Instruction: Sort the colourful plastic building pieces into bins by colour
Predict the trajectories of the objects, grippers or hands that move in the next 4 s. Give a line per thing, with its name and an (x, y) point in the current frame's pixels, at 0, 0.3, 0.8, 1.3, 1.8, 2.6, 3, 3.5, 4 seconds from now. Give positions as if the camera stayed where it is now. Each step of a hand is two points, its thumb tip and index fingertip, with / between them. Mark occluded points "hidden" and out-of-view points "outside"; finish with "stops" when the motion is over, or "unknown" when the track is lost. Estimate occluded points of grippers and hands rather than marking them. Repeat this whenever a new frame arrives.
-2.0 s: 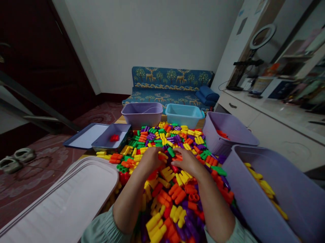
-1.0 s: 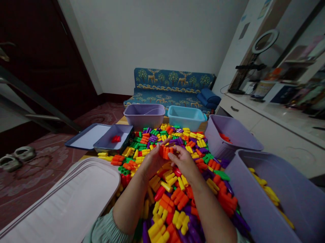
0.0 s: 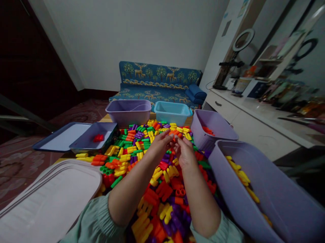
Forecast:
handful of orange building pieces: (176, 138) (206, 125) hidden hidden hidden hidden hidden hidden hidden
handful of red building pieces: hidden hidden hidden (162, 165) (161, 165) (153, 152) (155, 148) (160, 143) (149, 146)
left hand: (175, 134)/(173, 129) (190, 114)/(194, 117) (169, 142)/(171, 137) (148, 159)/(149, 151) (134, 172)/(140, 167) (151, 152)/(151, 141) (151, 148)/(150, 143) (152, 147)/(153, 141) (154, 148)/(154, 147)
right hand: (175, 135)/(177, 134) (203, 125)/(204, 125) (168, 141)/(167, 138) (164, 157)/(164, 149) (164, 168)/(159, 162) (154, 155)/(156, 144) (154, 153)/(155, 143) (159, 145)/(163, 143) (152, 152)/(151, 144)

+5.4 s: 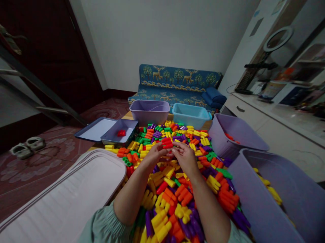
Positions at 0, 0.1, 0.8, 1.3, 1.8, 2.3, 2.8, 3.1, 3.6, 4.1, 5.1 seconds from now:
handful of red building pieces: (167, 143) (166, 142) (121, 133) stops
handful of yellow building pieces: hidden hidden hidden hidden hidden hidden hidden hidden (173, 164) (172, 152) (168, 145)
left hand: (173, 150)/(172, 144) (170, 146)/(171, 143) (122, 133)/(116, 129) (150, 135)/(149, 130) (163, 157)/(164, 146) (166, 160)/(170, 147) (167, 155)/(171, 149) (162, 153)/(165, 151) (159, 160)/(164, 155) (171, 148)/(172, 147) (172, 146)/(172, 142)
right hand: (173, 149)/(172, 143) (172, 150)/(170, 143) (170, 150)/(170, 144) (176, 149)/(174, 144) (177, 156)/(179, 147) (175, 158)/(172, 146) (173, 157)/(172, 148) (181, 155)/(177, 152) (180, 168)/(172, 159) (172, 154)/(172, 149) (175, 149)/(177, 142)

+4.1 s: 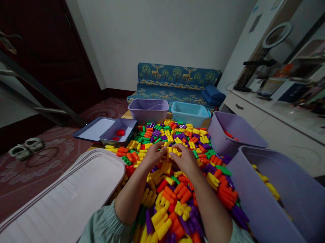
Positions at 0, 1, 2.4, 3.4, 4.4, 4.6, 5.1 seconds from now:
handful of yellow building pieces: (171, 151) (167, 144) hidden hidden hidden hidden hidden
handful of yellow building pieces: hidden hidden hidden (172, 153) (177, 147) (179, 145) (255, 149)
left hand: (170, 147)/(171, 146) (171, 144)/(171, 141) (173, 155)/(172, 152) (169, 144)/(168, 153) (173, 145)/(169, 151) stops
right hand: (171, 153)/(171, 148) (174, 148)/(176, 140) (296, 163)/(277, 153) (175, 155)/(175, 152) (170, 149)/(173, 148) (174, 145)/(176, 144) (260, 146)/(258, 142)

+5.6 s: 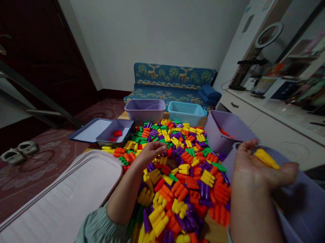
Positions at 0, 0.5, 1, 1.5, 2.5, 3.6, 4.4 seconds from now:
handful of yellow building pieces: (266, 159) (289, 218) stops
handful of orange building pieces: hidden hidden (167, 166) (167, 160) (167, 158) (166, 149) (185, 142)
left hand: (169, 147)/(167, 148) (166, 160)/(165, 156) (165, 180)/(171, 165) (163, 168)/(169, 162) (140, 158)/(147, 150) (162, 135)/(171, 135) (181, 140)/(182, 137)
right hand: (292, 167)/(282, 156) (235, 136)/(229, 133) (173, 171)/(170, 165) (174, 165)/(169, 160) (168, 161)/(169, 161) (167, 153)/(167, 140) (184, 143)/(185, 141)

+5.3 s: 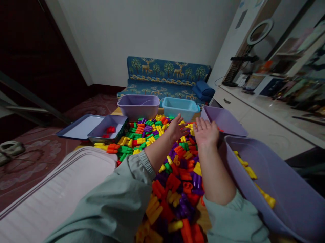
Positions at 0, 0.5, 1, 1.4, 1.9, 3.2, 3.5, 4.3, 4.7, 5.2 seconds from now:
left hand: (181, 115)/(186, 118) (166, 152)/(170, 147) (141, 236)/(161, 209) (150, 237)/(166, 198) (155, 169)/(163, 154) (138, 213)/(154, 194) (138, 211)/(153, 189) (139, 207)/(155, 184) (145, 208)/(155, 189) (156, 165)/(160, 161)
right hand: (211, 120)/(202, 117) (166, 153)/(164, 147) outside/(157, 223) (171, 218)/(159, 206) (167, 164)/(164, 153) outside/(153, 212) (153, 241)/(153, 208) (151, 240)/(151, 209) (158, 221)/(152, 215) (165, 178)/(157, 171)

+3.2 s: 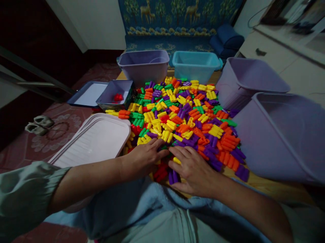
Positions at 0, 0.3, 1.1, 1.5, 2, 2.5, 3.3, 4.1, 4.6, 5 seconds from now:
left hand: (156, 165)/(169, 151) (156, 163)/(168, 148) (157, 161)/(170, 145) (162, 161)/(170, 148) (170, 127)/(174, 124) (172, 104)/(173, 98) (148, 153)/(160, 143) (176, 108)/(180, 94) (186, 176)/(200, 169) (191, 189)/(205, 160)
right hand: (173, 186)/(170, 165) (171, 183)/(169, 162) (170, 182)/(168, 162) (174, 170)/(169, 167) (180, 138)/(172, 133) (172, 119)/(173, 109) (169, 156)/(163, 140) (184, 119)/(190, 100) (218, 193)/(218, 174) (203, 186)/(204, 160)

